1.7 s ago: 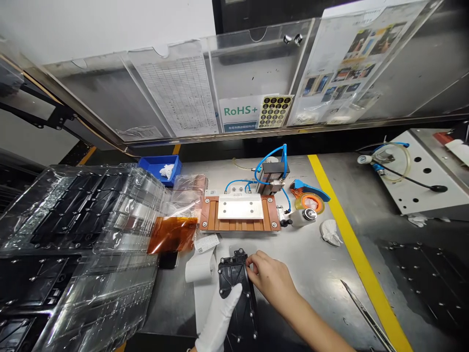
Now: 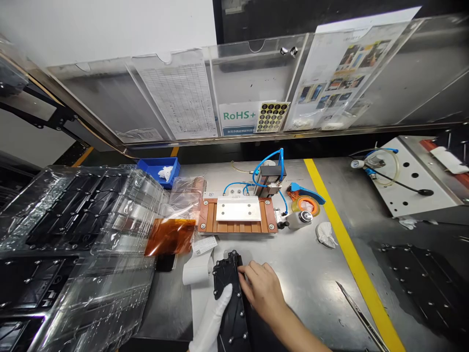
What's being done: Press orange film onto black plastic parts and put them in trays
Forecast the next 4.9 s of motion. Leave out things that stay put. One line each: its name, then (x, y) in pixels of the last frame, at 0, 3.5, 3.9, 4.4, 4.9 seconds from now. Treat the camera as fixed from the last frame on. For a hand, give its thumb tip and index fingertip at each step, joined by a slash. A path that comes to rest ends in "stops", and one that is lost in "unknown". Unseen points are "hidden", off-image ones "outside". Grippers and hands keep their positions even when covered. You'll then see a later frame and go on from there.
left hand: (229, 284)/(232, 273) (235, 303)/(247, 293) (233, 320)/(246, 320) (245, 309)/(260, 308) (255, 321)/(264, 330)
right hand: (243, 271)/(238, 273) (275, 310)/(265, 291) (274, 315)/(261, 296) (270, 327)/(259, 301) (269, 319)/(259, 293)

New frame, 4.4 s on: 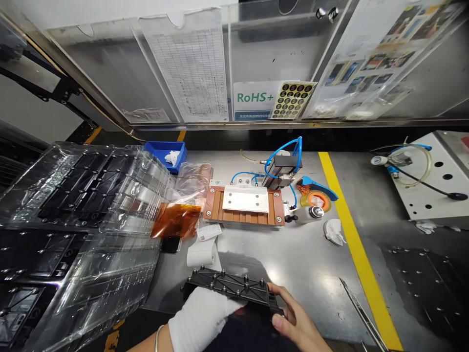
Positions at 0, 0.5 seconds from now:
left hand: (250, 296)/(264, 297) (260, 310)/(268, 318)

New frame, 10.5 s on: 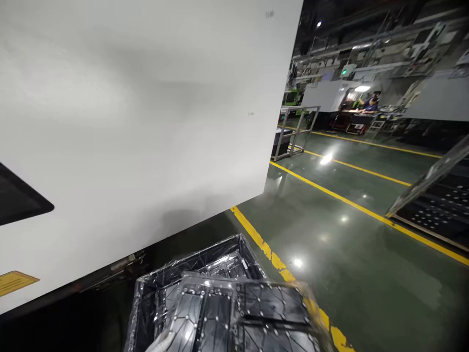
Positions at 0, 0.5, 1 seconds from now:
clear tray of black parts: (238, 323) (203, 302) (202, 306)
left hand: (172, 328)/(171, 331) (151, 314)/(152, 329) (153, 312)/(151, 314)

